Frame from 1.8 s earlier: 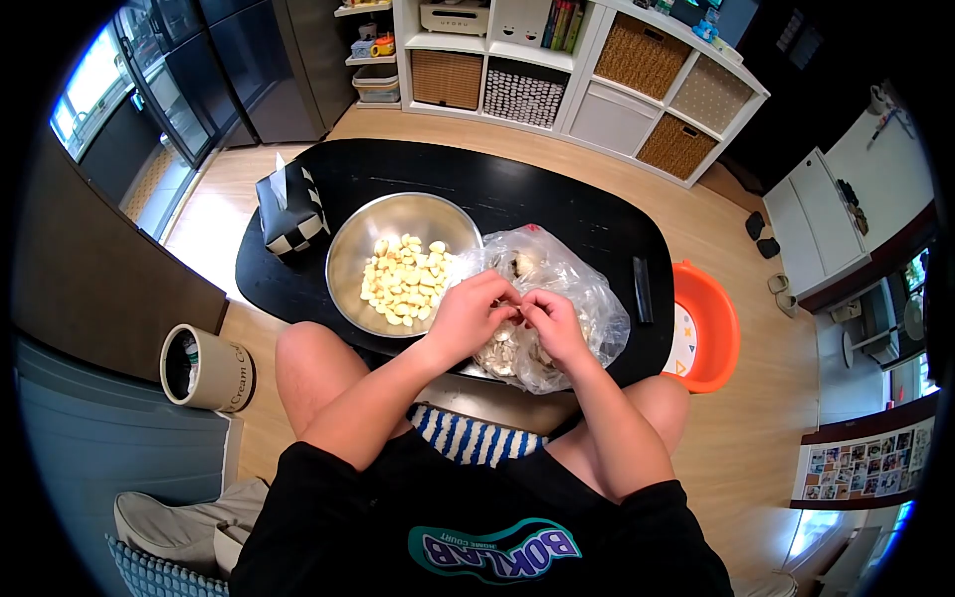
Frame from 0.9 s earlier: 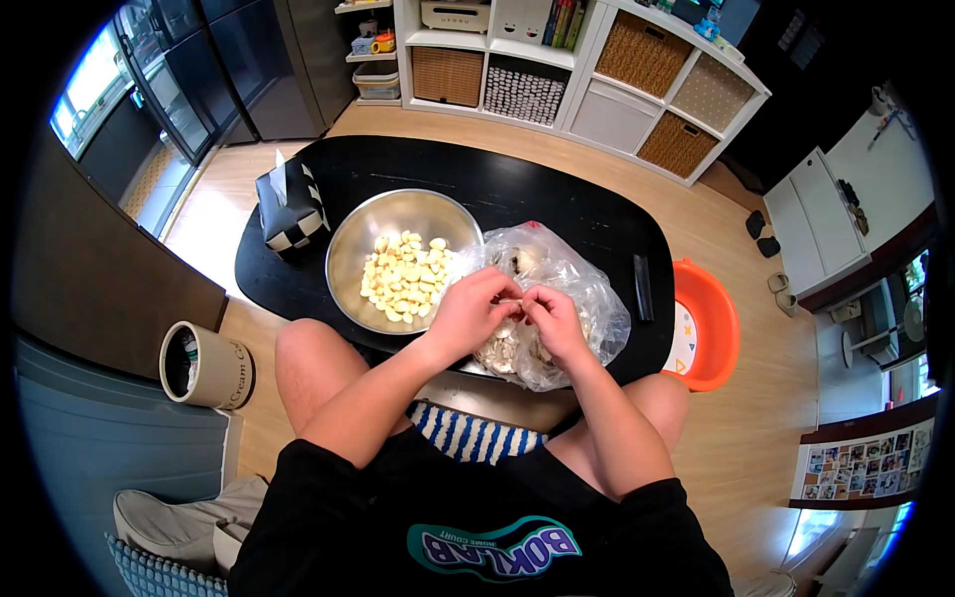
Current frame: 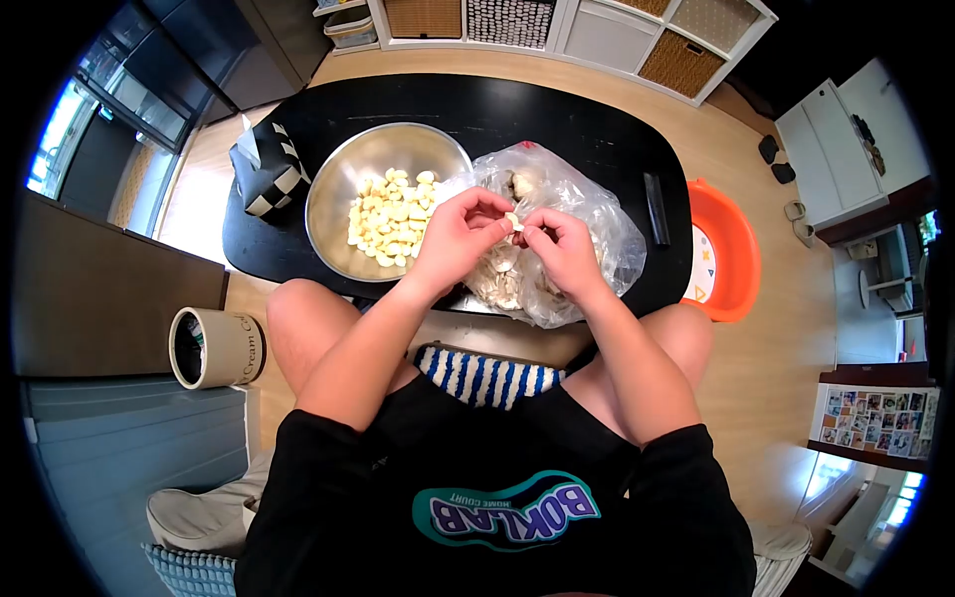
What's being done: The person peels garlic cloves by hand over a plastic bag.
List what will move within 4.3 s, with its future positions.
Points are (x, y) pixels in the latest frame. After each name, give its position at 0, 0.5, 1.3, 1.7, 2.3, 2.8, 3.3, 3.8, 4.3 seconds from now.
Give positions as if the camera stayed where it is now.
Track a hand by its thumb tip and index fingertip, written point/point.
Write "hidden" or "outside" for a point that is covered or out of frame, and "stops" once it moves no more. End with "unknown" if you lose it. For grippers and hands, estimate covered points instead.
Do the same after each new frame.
left hand: (509, 225)/(509, 211) (506, 221)/(505, 208) (505, 219)/(502, 205) (500, 214)/(497, 202) (505, 218)/(500, 205) (500, 214)/(494, 203) (506, 219)/(499, 209) (508, 222)/(501, 213) (510, 226)/(509, 243)

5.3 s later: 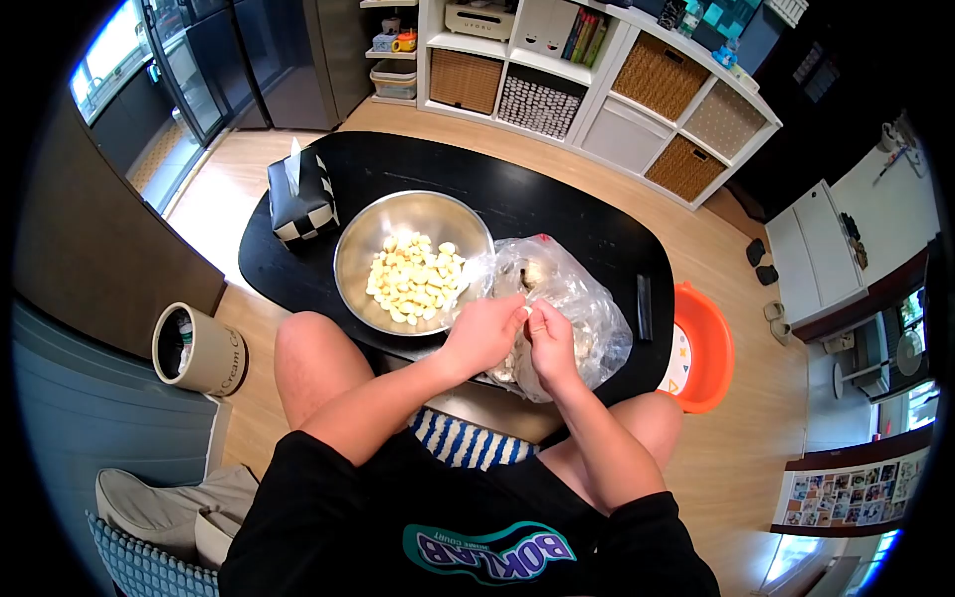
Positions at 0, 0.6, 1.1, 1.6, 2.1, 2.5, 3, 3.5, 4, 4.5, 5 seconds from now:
garlic clove: (528, 310) (527, 311) (531, 311) (529, 314) (529, 314) (532, 315) (536, 311) (532, 322) stops
left hand: (524, 313)/(515, 316) (521, 312)/(519, 318) (526, 313)/(517, 319) (524, 314)/(516, 319) (520, 310)/(528, 326) (527, 310)/(528, 331) (526, 314)/(526, 309) (526, 325)/(531, 308) (526, 323)/(533, 312) (523, 328)/(534, 325) (523, 332)/(527, 321)
right hand: (529, 307)/(528, 326) (527, 310)/(528, 323) (531, 311)/(533, 326) (526, 318)/(530, 326) (530, 319)/(536, 322) (533, 321)/(539, 322) (536, 311)/(539, 317) (533, 324)/(537, 325) (531, 327)/(536, 329) stops

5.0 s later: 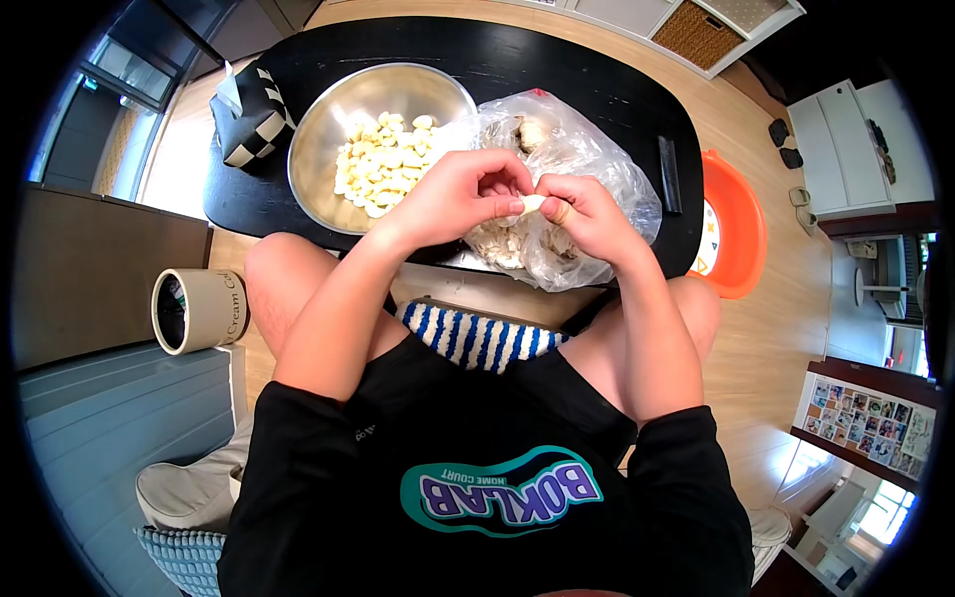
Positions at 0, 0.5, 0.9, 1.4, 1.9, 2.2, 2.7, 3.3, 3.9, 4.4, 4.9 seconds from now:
garlic clove: (533, 203) (547, 186) (554, 175) (539, 176) (532, 180) (531, 179) (529, 170) (540, 183) stops
left hand: (522, 209)/(526, 194) (516, 204)/(519, 185) (513, 189)/(514, 174) (522, 184)/(530, 160) (521, 186)/(522, 170) (517, 186)/(520, 173) (503, 178)/(513, 167) (511, 190)/(526, 183) stops
right hand: (532, 207)/(542, 212) (549, 190)/(553, 194) (554, 186)/(557, 176) (550, 187)/(554, 175) (542, 193)/(544, 175) (547, 188)/(546, 178) (540, 195)/(536, 188) (540, 194)/(541, 170) (549, 196)/(544, 175) stops

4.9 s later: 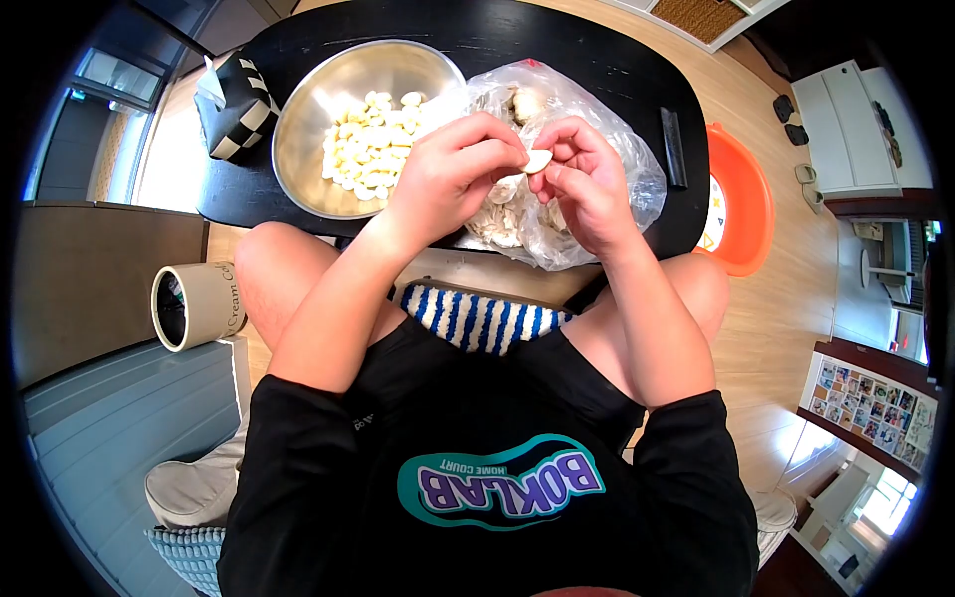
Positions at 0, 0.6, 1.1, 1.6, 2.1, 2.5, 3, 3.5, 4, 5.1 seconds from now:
garlic clove: (537, 160) (538, 162) (535, 162) (530, 156) (528, 157) (528, 157) (523, 157) (518, 157) (516, 156) (528, 154)
left hand: (509, 167)/(519, 160) (511, 169)/(524, 161) (516, 170)/(522, 158) (516, 165)/(517, 152) (519, 163)/(518, 150) (516, 156)/(515, 146) (513, 151)/(510, 144) (508, 146)/(508, 140) (508, 142)/(505, 139) (514, 164)/(513, 152)
right hand: (545, 171)/(539, 146) (541, 172)/(539, 147) (541, 174)/(536, 148) (542, 160)/(537, 142) (542, 157)/(538, 143) (540, 164)/(535, 145) (536, 166)/(530, 145) (530, 172)/(523, 142) (527, 165)/(518, 143) (530, 163)/(536, 144)

